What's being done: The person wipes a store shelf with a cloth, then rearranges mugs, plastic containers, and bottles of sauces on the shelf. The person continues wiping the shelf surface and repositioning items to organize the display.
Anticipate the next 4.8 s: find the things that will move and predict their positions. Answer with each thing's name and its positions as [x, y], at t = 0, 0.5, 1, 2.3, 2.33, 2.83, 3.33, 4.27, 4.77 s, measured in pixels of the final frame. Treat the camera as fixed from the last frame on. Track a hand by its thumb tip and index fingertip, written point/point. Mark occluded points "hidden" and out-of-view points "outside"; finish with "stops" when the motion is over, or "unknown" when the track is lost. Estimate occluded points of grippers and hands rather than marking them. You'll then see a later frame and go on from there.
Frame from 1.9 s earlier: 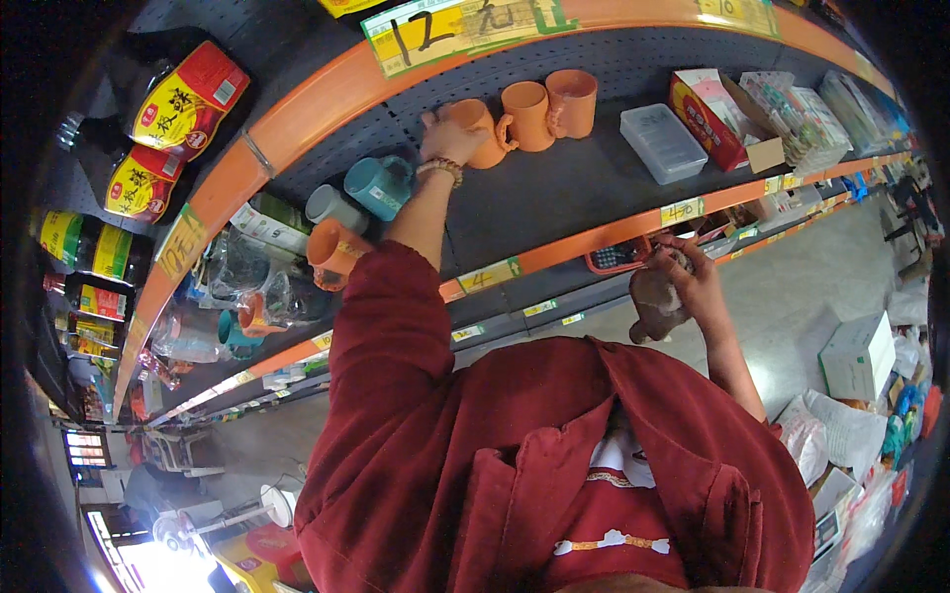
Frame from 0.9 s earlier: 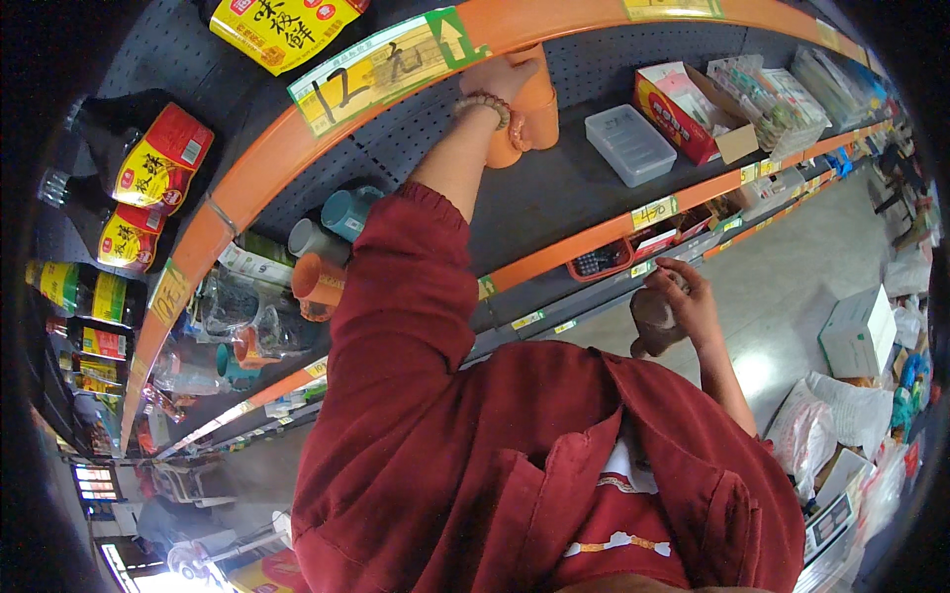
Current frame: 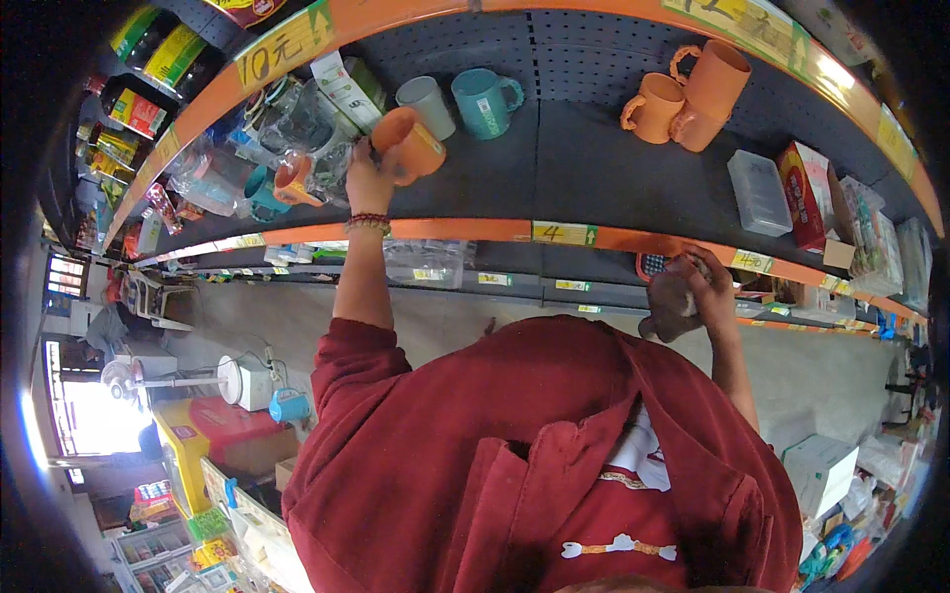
brown-grey cloth: [669, 302] [662, 307] [655, 275] [735, 146] [735, 146] [747, 159] [717, 243] [720, 247] [652, 276]
orange mug: [717, 79] [717, 79] [717, 79] [711, 84] [712, 85] [734, 95] [720, 166] [719, 156] [719, 156]
orange mug: [407, 145] [412, 135] [615, 171] [662, 71] [662, 71] [671, 82] [652, 142] [672, 151] [672, 151]
left hand: [398, 149]/[367, 134] [412, 155]/[387, 129] [551, 166]/[562, 149] [620, 62]/[611, 50] [621, 63]/[612, 52] [622, 80]/[616, 72] [612, 138]/[610, 130] [631, 142]/[627, 120] [453, 104]/[419, 72]
right hand: [684, 266]/[686, 249] [674, 268]/[672, 255] [651, 233]/[674, 186] [718, 76]/[742, 72] [717, 78]/[741, 75] [738, 97]/[764, 89] [729, 179]/[747, 154] [728, 190]/[762, 158] [655, 214]/[654, 185]

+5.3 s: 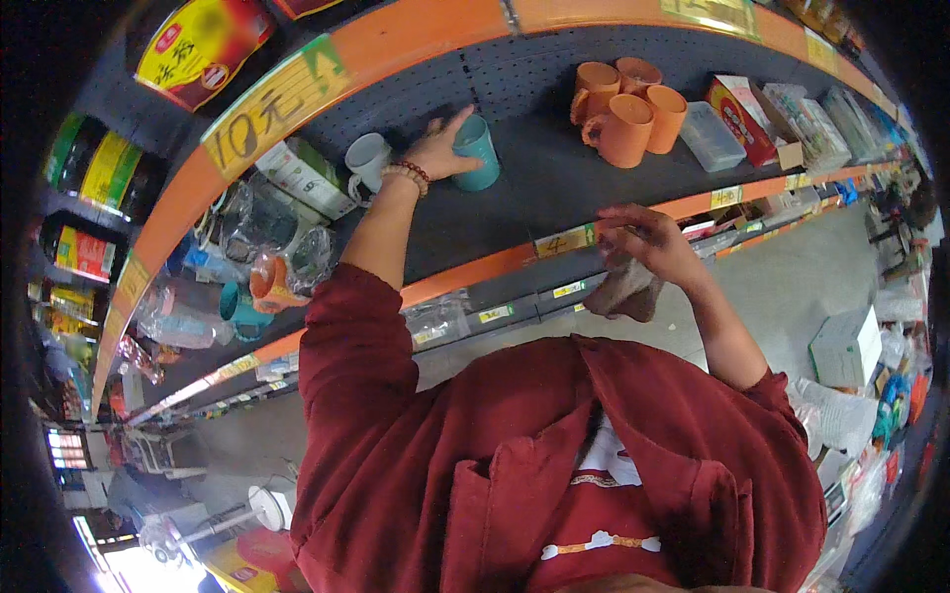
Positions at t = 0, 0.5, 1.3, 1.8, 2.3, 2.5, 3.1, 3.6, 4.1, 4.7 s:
brown-grey cloth: [625, 286] [675, 286] [687, 277] [682, 275] [675, 280] [677, 282] [682, 265] [653, 193] [678, 207] [688, 234]
teal mug: [473, 153] [489, 140] [548, 101] [553, 90] stops
light grey mug: [370, 163] [370, 163] [370, 163] [384, 165] [522, 135] [559, 136] [555, 134] [564, 134] [575, 132] [575, 132]
left hand: [476, 158]/[464, 110] [495, 138]/[458, 109] [533, 113]/[506, 83] [400, 142]/[345, 138] [524, 144]/[494, 99] [564, 147]/[540, 90] [559, 147]/[523, 112] [563, 150]/[530, 114] [513, 141]/[465, 100] [274, 203]/[216, 210]
right hand: [613, 237]/[603, 219] [682, 237]/[674, 226] [689, 231]/[681, 223] [684, 229]/[677, 218] [676, 228]/[667, 220] [683, 234]/[675, 225] [679, 205]/[677, 182] [635, 128]/[635, 109] [675, 148]/[676, 115] [710, 178]/[712, 153]

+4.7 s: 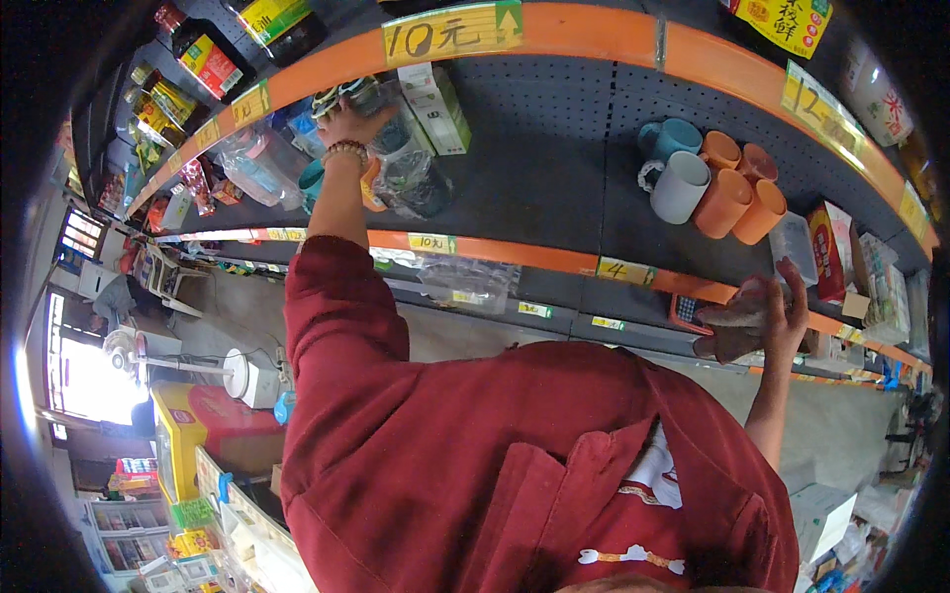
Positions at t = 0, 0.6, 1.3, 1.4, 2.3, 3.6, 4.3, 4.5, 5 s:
brown-grey cloth: [733, 323] [714, 326] [634, 280] [633, 279] [660, 311] [649, 292] [640, 279] [639, 285] [672, 306]
plastic-wrapped glass mug: [380, 122] [458, 116] [618, 181] [615, 182] [617, 142] [627, 129] stops
plastic-wrapped glass mug: [413, 184] [413, 184] [413, 184] [413, 184] [413, 184] [562, 195] [607, 173] [613, 171] [623, 175]
left hand: [396, 113]/[341, 94] [432, 92]/[417, 79] [578, 132]/[593, 161] [575, 133]/[588, 155] [591, 130]/[578, 115] [530, 152]/[536, 162] [592, 141]/[582, 142] [619, 186]/[577, 133] [612, 187]/[606, 139]
right hand: [775, 283]/[788, 263] [737, 281]/[744, 255] [629, 216]/[644, 192] [626, 214]/[640, 190] [666, 262]/[672, 237] [629, 243]/[645, 189] [631, 215]/[628, 204] [629, 227]/[622, 213] [679, 254]/[672, 242]

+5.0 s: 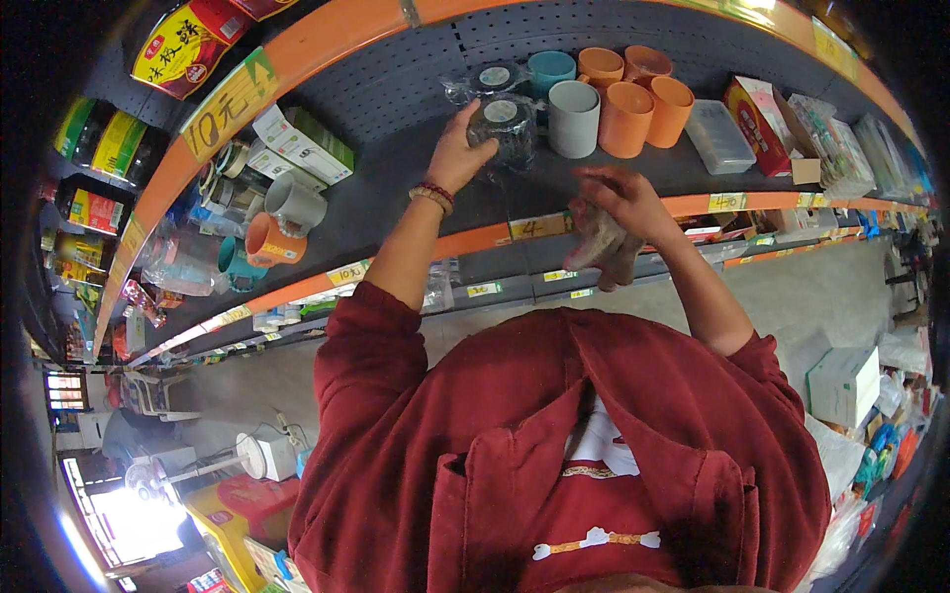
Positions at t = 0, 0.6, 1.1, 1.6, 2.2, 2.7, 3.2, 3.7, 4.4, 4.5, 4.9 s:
brown-grey cloth: [603, 242] [623, 255] [625, 246] [584, 261] [648, 226] [684, 98] [669, 102] [718, 128] [603, 244] [571, 233] [610, 157]
orange mug with barcode sticker: [275, 240] [275, 240] [274, 239] [258, 252] [612, 126] [647, 43] [622, 42] [633, 37] stops
grey mug with sticker: [295, 203] [295, 203] [295, 203] [295, 203] [295, 203] [295, 203] [295, 205] [295, 203] [357, 178] [417, 167] [558, 50]
left hand: [499, 147]/[477, 102] [421, 147]/[367, 122] [286, 236]/[245, 228] [237, 248]/[247, 235] [550, 92]/[578, 127] [348, 144]/[348, 129] [272, 231]/[267, 223] [312, 213]/[266, 214] [307, 180]/[327, 169] [362, 149]/[394, 141] [448, 71]/[483, 94]
right hand: [589, 187]/[579, 177] [619, 195]/[609, 184] [630, 182]/[619, 170] [567, 209]/[557, 177] [617, 161]/[626, 105] [643, 39]/[652, 15] [627, 41]/[635, 15] [711, 62]/[704, 53] [569, 197]/[565, 125] [537, 202]/[531, 112] [565, 91]/[587, 38]

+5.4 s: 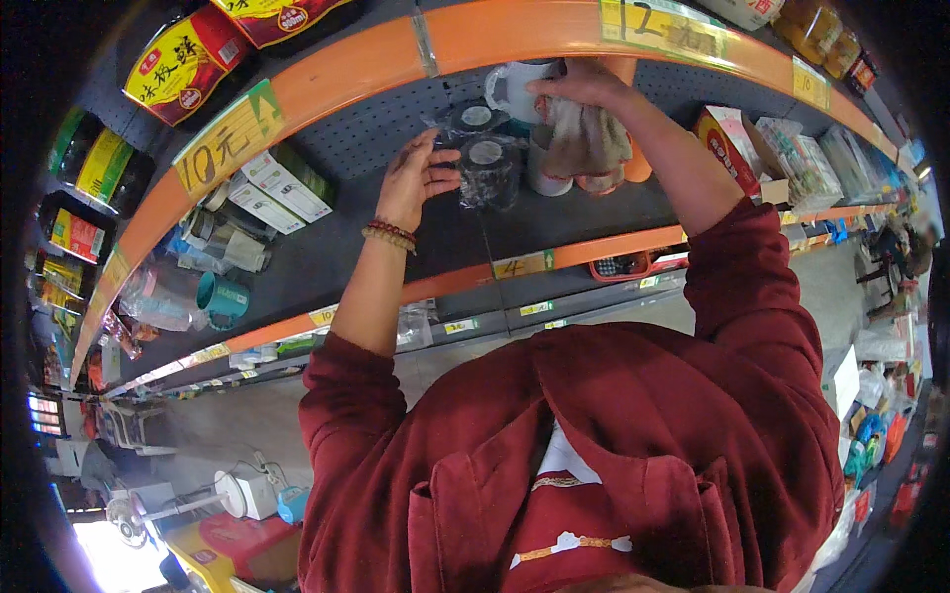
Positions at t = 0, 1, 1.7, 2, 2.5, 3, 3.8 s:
brown-grey cloth: [583, 141] [666, 279] [661, 291] [670, 297] [685, 286] [694, 263] [697, 267]
plastic-wrapped glass mug: [488, 170] [488, 170] [488, 170] [488, 170] [508, 182] [484, 169] [491, 172]
grey mug with sticker: [527, 90] [536, 85] [546, 80] stops
left hand: [429, 140]/[439, 134] [522, 97]/[489, 53] [527, 108]/[510, 71] [562, 162]/[564, 126] [535, 155]/[530, 114] [494, 199]/[450, 167] [450, 202]/[423, 172]
right hand: [530, 87]/[548, 47] [672, 219]/[669, 213] [665, 235]/[661, 230] [678, 240]/[674, 233] [703, 230]/[701, 216] [710, 211]/[707, 196] [712, 212]/[704, 198]

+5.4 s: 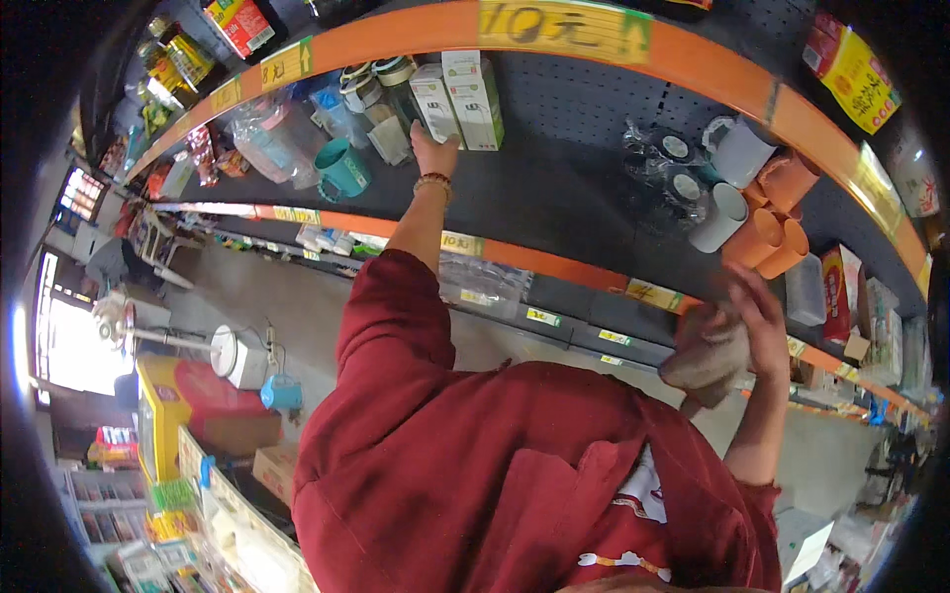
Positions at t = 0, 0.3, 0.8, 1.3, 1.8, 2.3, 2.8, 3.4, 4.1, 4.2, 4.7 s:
brown-grey cloth: [707, 356] [545, 235] [544, 258] [584, 297] [725, 251] [730, 220] [715, 244] [729, 318] [656, 345] [661, 352] [674, 373]
teal mug: [341, 168] [341, 168] [352, 164] [452, 159] [700, 155] [707, 154] [708, 158] [706, 155] [712, 153] [716, 156] [687, 132]
left hand: [458, 135]/[417, 119] [457, 135]/[440, 121] [338, 180]/[316, 178] [410, 175]/[414, 169] [670, 127]/[659, 139] [683, 136]/[667, 144] [681, 135]/[662, 137] [617, 155]/[624, 145] [719, 173]/[700, 95] [734, 177]/[716, 99] [711, 140]/[692, 78]
right hand: [739, 298]/[735, 270] [535, 175]/[541, 153] [535, 198]/[536, 173] [569, 241]/[585, 188] [722, 163]/[743, 152] [753, 150]/[748, 157] [739, 180]/[739, 172] [771, 264]/[761, 251] [713, 297]/[701, 287] [715, 308]/[703, 297] [734, 336]/[723, 325]

